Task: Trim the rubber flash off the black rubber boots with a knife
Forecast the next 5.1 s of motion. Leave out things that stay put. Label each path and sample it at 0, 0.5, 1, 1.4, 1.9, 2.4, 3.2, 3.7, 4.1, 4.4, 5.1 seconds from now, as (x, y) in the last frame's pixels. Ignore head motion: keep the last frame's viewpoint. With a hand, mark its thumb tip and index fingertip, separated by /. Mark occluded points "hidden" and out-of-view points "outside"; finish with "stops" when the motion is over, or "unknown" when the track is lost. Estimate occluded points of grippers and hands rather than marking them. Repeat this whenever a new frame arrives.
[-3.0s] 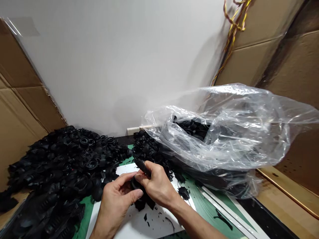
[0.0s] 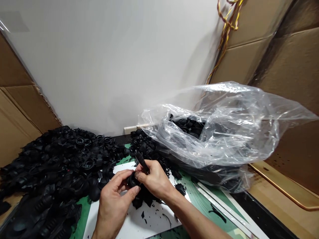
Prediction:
black-handled trimming knife: (143, 163) (146, 160) (147, 160) (145, 162) (133, 176) (146, 162) (150, 156) (152, 157) (149, 157) stops
black ribbed rubber boot: (134, 181) (129, 176) (129, 176) (131, 177) (132, 184) (134, 180) (132, 178) (129, 177) stops
left hand: (137, 185)/(135, 173) (136, 179)/(129, 169) (136, 179)/(130, 171) (136, 182)/(131, 170) (136, 187)/(137, 176) (139, 186)/(134, 173) (138, 185)/(133, 171) (137, 184)/(130, 170) stops
right hand: (138, 175)/(138, 175) (139, 178)/(136, 170) (138, 170)/(139, 174) (139, 168)/(138, 174) (143, 178)/(139, 179) (144, 168)/(145, 173) (150, 164)/(148, 166) (146, 161)/(151, 166) (145, 163)/(147, 167) (145, 161)/(150, 167) (143, 162)/(147, 170)

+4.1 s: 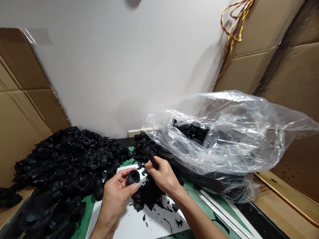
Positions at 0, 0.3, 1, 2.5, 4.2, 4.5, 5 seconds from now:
black-handled trimming knife: (153, 159) (153, 159) (152, 161) (156, 158) (189, 131) (159, 166) (157, 169)
black ribbed rubber boot: (133, 177) (133, 176) (133, 176) (130, 201) (167, 138) (139, 172) (139, 177)
left hand: (140, 183)/(134, 170) (139, 183)/(134, 169) (138, 182)/(133, 169) (133, 204)/(133, 202) unknown
right hand: (148, 165)/(151, 170) (149, 163)/(153, 169) (146, 164)/(151, 172) (148, 161)/(151, 168) (175, 138)/(175, 133) (146, 174)/(149, 169) (144, 173)/(144, 178)

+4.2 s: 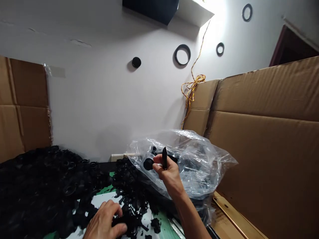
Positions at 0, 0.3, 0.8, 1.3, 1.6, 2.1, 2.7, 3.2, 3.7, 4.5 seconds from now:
black-handled trimming knife: (164, 159) (139, 189) (137, 193) (133, 196) (136, 191) (135, 192) (135, 193) (135, 193) (133, 195) (135, 193)
black ribbed rubber boot: (149, 164) (122, 194) (121, 201) (121, 204) (123, 204) (122, 205) (120, 205) (120, 205) (119, 206) (122, 205)
right hand: (154, 164)/(154, 160) (128, 196)/(130, 191) (126, 196)/(124, 203) (123, 206)/(124, 207) (129, 193)/(129, 208) (126, 198)/(129, 208) (124, 200)/(128, 207) (124, 199)/(129, 207) (122, 201)/(127, 208) (125, 200)/(130, 206)

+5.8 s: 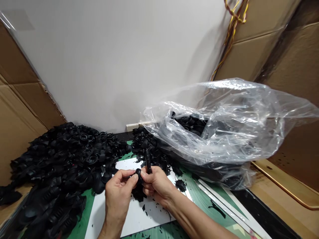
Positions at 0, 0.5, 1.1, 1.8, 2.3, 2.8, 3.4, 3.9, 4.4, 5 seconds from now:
black-handled trimming knife: (149, 162) (149, 162) (151, 160) (151, 160) (151, 160) (151, 159) (130, 134) (140, 129) (162, 148) (168, 155)
black ribbed rubber boot: (139, 175) (138, 175) (140, 173) (141, 174) (141, 174) (140, 174) (131, 142) hidden hidden hidden
black ribbed rubber boot: hidden hidden hidden hidden hidden hidden hidden hidden (149, 180) (139, 173)
left hand: (136, 174)/(135, 173) (137, 176)/(135, 172) (138, 175)/(136, 171) (139, 171)/(137, 170) (139, 172)/(137, 170) (137, 174)/(136, 171) (110, 167)/(115, 169) (127, 169)/(131, 175) (148, 179)/(149, 176) (139, 172)/(136, 173)
right hand: (137, 172)/(147, 175) (137, 172)/(147, 175) (138, 168)/(150, 173) (138, 167)/(150, 172) (138, 167)/(150, 171) (140, 168)/(150, 172) (133, 137)/(132, 140) (144, 135)/(143, 135) (152, 148)/(152, 161) (157, 155)/(150, 159)

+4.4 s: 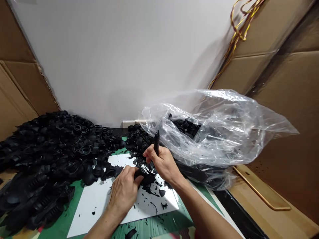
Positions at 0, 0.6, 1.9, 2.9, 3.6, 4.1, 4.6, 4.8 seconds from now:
black-handled trimming knife: (157, 145) (162, 153) (147, 162) (149, 158) (156, 151) (136, 167) (141, 165) (140, 165)
black ribbed rubber boot: (140, 175) (131, 167) (133, 172) (134, 168) (126, 169) (126, 166) (129, 170) (132, 172)
left hand: (139, 175)/(140, 172) (132, 166)/(129, 167) (134, 164)/(136, 162) (134, 168)/(128, 163) (127, 164)/(125, 163) (124, 167)/(121, 161) (131, 166)/(128, 165) (132, 168)/(130, 168)
right hand: (147, 145)/(145, 157) (152, 151)/(144, 155) (136, 166)/(135, 167) (143, 157)/(146, 164) (148, 151)/(148, 158) (132, 168)/(129, 160) (134, 165)/(135, 170) (138, 165)/(138, 171)

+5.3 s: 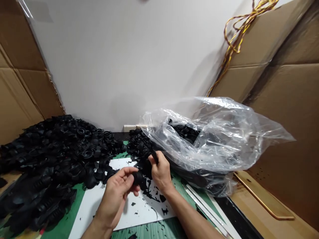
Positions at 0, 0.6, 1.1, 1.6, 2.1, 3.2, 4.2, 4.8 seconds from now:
black-handled trimming knife: (155, 156) (152, 165) (154, 158) (155, 158) (154, 158) (144, 169) (144, 167) (154, 164)
black ribbed rubber boot: (138, 178) (124, 174) (124, 172) (126, 174) (128, 174) (133, 176) (134, 178) (132, 180)
left hand: (140, 181)/(140, 177) (128, 175)/(126, 167) (120, 171)/(124, 164) (121, 172)/(126, 165) (123, 172)/(129, 168) (136, 179)/(130, 171) (135, 178)/(130, 175) (135, 180)/(131, 178)
right hand: (153, 155)/(154, 160) (144, 163)/(142, 169) (146, 160)/(143, 165) (150, 157)/(143, 164) (149, 158)/(142, 165) (135, 174)/(139, 180) (136, 172)/(141, 179) (150, 165)/(143, 164)

